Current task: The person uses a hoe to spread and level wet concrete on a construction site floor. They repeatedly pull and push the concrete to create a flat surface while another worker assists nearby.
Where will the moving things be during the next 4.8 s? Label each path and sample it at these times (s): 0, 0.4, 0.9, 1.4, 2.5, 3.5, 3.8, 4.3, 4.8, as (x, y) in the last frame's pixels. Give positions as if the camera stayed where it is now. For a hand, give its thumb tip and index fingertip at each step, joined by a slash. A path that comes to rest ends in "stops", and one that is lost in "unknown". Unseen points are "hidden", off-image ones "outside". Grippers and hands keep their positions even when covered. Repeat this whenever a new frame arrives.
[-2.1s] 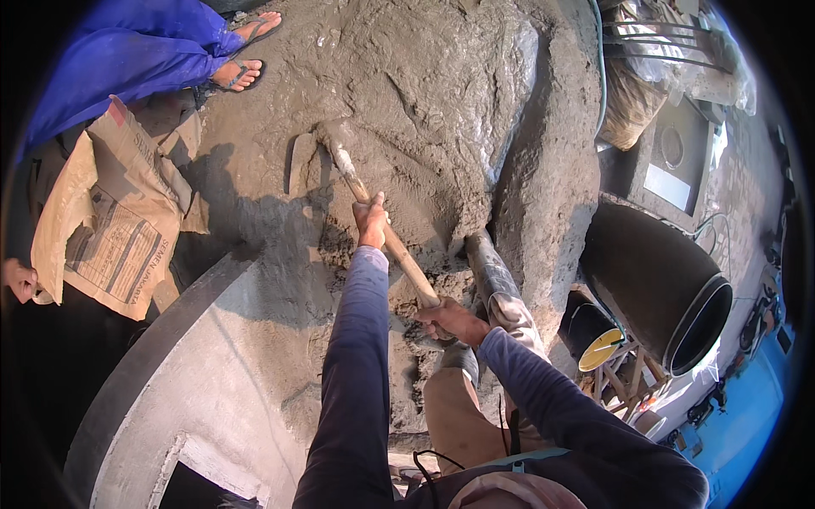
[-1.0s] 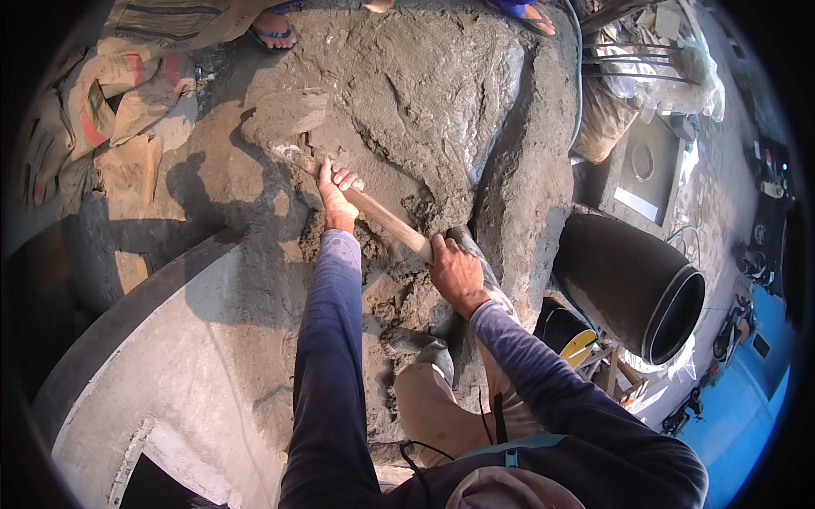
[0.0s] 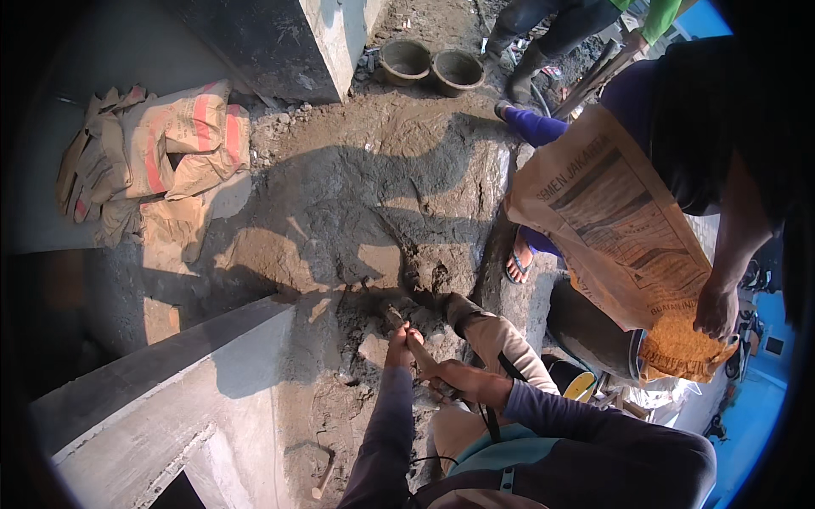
long wooden-handled hoe: (405, 331) (419, 248) (410, 30) (406, 37) (444, 169) (404, 65) (448, 128) (462, 213) (487, 112)
left hand: (406, 318)/(407, 331) (414, 246)/(412, 251) (411, 55)/(406, 61) (408, 53)/(405, 54) (434, 180)/(432, 182) (416, 80)/(409, 88) (459, 144)/(452, 149) (453, 229)/(444, 231) (473, 130)/(469, 132)
right hand: (424, 374)/(435, 386) (432, 262)/(430, 278) (385, 79)/(382, 90) (364, 116)/(379, 111) (453, 116)/(437, 126) (382, 178)/(394, 176) (434, 225)/(441, 226) (438, 240)/(435, 252) (501, 66)/(481, 72)

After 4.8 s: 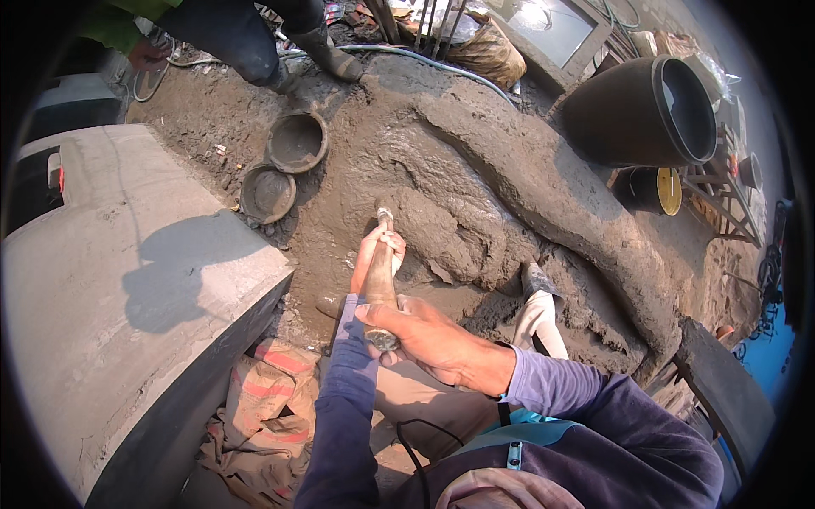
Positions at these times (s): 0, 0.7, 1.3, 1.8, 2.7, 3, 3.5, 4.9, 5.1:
long wooden-handled hoe: (383, 248) (305, 179) (400, 177) (449, 237) (330, 187) (298, 174) (445, 288) (552, 338) (587, 361)
left hand: (384, 220)/(385, 229) (326, 179)/(326, 186) (424, 179)/(426, 190) (452, 234)/(451, 246) (361, 198)/(358, 202) (333, 179)/(333, 185) (452, 275)/(462, 286) (595, 366)/(592, 355) (589, 362)/(586, 345)
right hand: (358, 312)/(360, 329) (388, 266)/(393, 251) (471, 275)/(473, 262) (480, 326)/(487, 323) (435, 283)/(442, 268) (412, 257)/(415, 242) (570, 313)/(574, 307) (595, 305)/(595, 304) (628, 350)/(615, 349)

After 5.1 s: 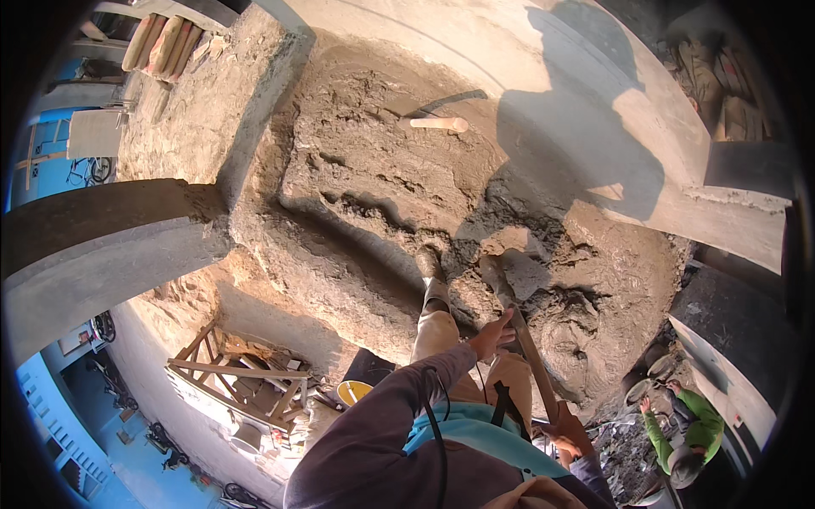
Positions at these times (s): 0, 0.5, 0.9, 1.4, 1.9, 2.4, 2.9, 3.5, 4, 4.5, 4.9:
long wooden-handled hoe: (517, 321) (309, 150) (452, 221) (500, 305) (382, 169) (506, 278) (400, 216) (418, 213) (553, 300) (427, 242) (360, 228)
left hand: (505, 310)/(507, 320) (332, 153)/(328, 156) (462, 226)/(459, 230) (517, 296)/(515, 303) (399, 174)/(382, 175) (517, 284)/(517, 287) (429, 221)/(428, 226) (432, 231)/(412, 223) (559, 306)/(555, 306) (453, 248)/(450, 254) (386, 236)/(378, 238)
right hand: (545, 419)/(555, 411) (382, 223)/(388, 209) (494, 291)/(503, 277) (563, 383)/(568, 376) (416, 213)/(420, 207) (554, 358)/(563, 351) (478, 309)/(481, 295) (431, 271)/(437, 273) (566, 395)/(567, 394) (500, 346)/(503, 333) (392, 270)/(396, 270)

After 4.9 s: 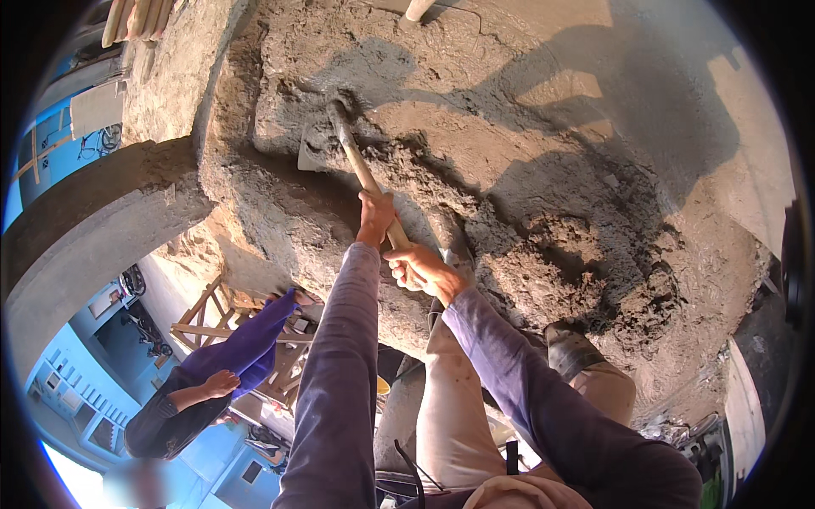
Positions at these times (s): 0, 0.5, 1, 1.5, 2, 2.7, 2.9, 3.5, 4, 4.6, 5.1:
long wooden-handled hoe: (364, 176) (572, 284) (584, 346) (369, 105) (541, 250) (503, 235) (332, 125) (417, 205) (644, 365) (440, 228) (469, 243)
left hand: (410, 189)/(399, 190) (590, 297)/(578, 294) (607, 352)/(600, 365) (396, 115)/(393, 113) (548, 245)/(553, 251) (545, 251)/(543, 264) (377, 143)/(365, 153) (475, 231)/(468, 228) (650, 367)/(646, 369) (471, 245)/(461, 252) (490, 285)/(471, 270)
right hand: (402, 249)/(410, 248) (583, 407)/(586, 406) (605, 484)/(619, 472) (432, 151)/(435, 145) (626, 338)/(628, 332) (586, 390)/(597, 378) (411, 249)/(420, 244) (469, 287)/(473, 286) (609, 492)/(612, 489) (509, 396)/(516, 378) (469, 329)/(474, 325)

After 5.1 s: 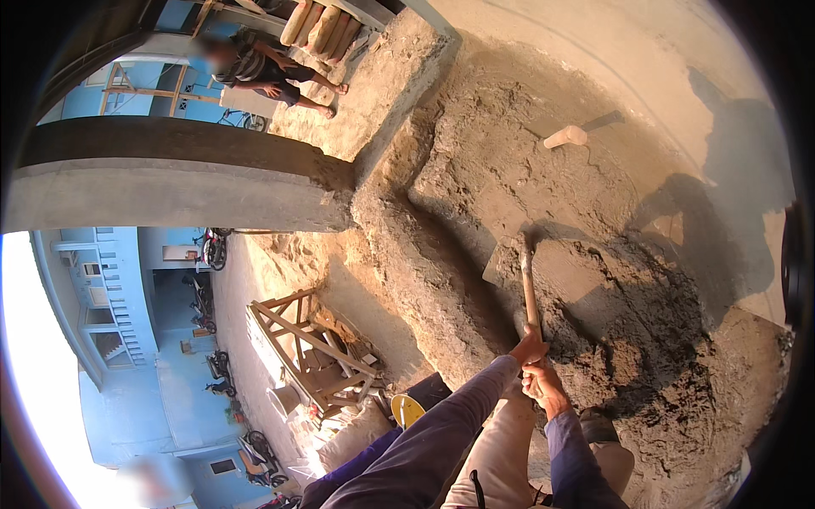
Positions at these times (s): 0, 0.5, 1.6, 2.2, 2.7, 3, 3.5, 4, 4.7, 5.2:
long wooden-handled hoe: (531, 308) (646, 410) (370, 320) (352, 320) (345, 309) (336, 302) (326, 305) (336, 307) (335, 316) (337, 309)
hoe with pale wooden handle: (559, 137) (559, 137) (559, 137) (559, 137) (559, 137) (559, 137) (559, 137) (559, 137) (559, 137) (534, 132)
left hand: (539, 348)/(526, 334) (648, 409)/(649, 417) (368, 318)/(374, 316) (334, 332)/(338, 326) (322, 328)/(321, 326) (318, 321)/(316, 319) (308, 330)/(306, 328) (309, 336)/(310, 332) (304, 347)/(309, 343) (295, 337)/(302, 336)
right hand: (519, 367)/(522, 365) (631, 445)/(628, 448) (542, 340)/(547, 356) (640, 280)/(649, 288) (617, 213)/(618, 221) (607, 225)/(613, 226) (485, 134)/(490, 141) (521, 187)/(528, 183) (594, 202)/(609, 210) (547, 133)/(547, 133)

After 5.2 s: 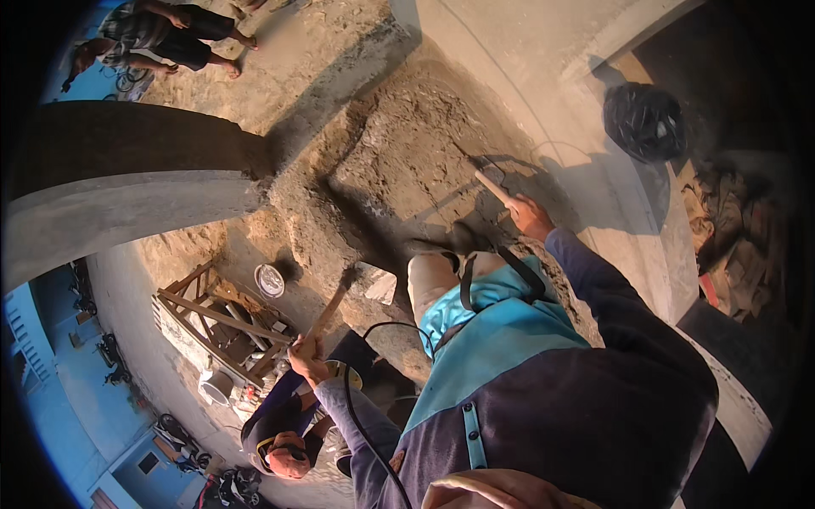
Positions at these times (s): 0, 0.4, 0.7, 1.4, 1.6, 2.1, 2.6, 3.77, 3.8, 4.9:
long wooden-handled hoe: (327, 314) (332, 314) (331, 315) (323, 331) (322, 338) (312, 340) (311, 335) (423, 225) (441, 214) (455, 138)
hoe with pale wooden handle: (492, 187) (495, 200) (487, 187) (380, 218) (329, 232) (292, 250) stops
left hand: (294, 343)/(300, 341) (315, 334)/(319, 333) (305, 350)/(311, 346) (309, 370)/(318, 366) (310, 375)/(320, 370) (306, 377)/(316, 371) (303, 368)/(317, 363) (438, 274)/(430, 256) (431, 265)/(428, 252) (464, 141)/(462, 146)
right hand: (511, 211)/(509, 207) (534, 210)/(535, 220) (499, 210)/(503, 207) (390, 226)/(401, 232) (339, 242)/(349, 246) (279, 266)/(291, 250) (286, 244)/(301, 237) (412, 238)/(418, 253) (417, 236)/(421, 248) (482, 199)/(489, 194)

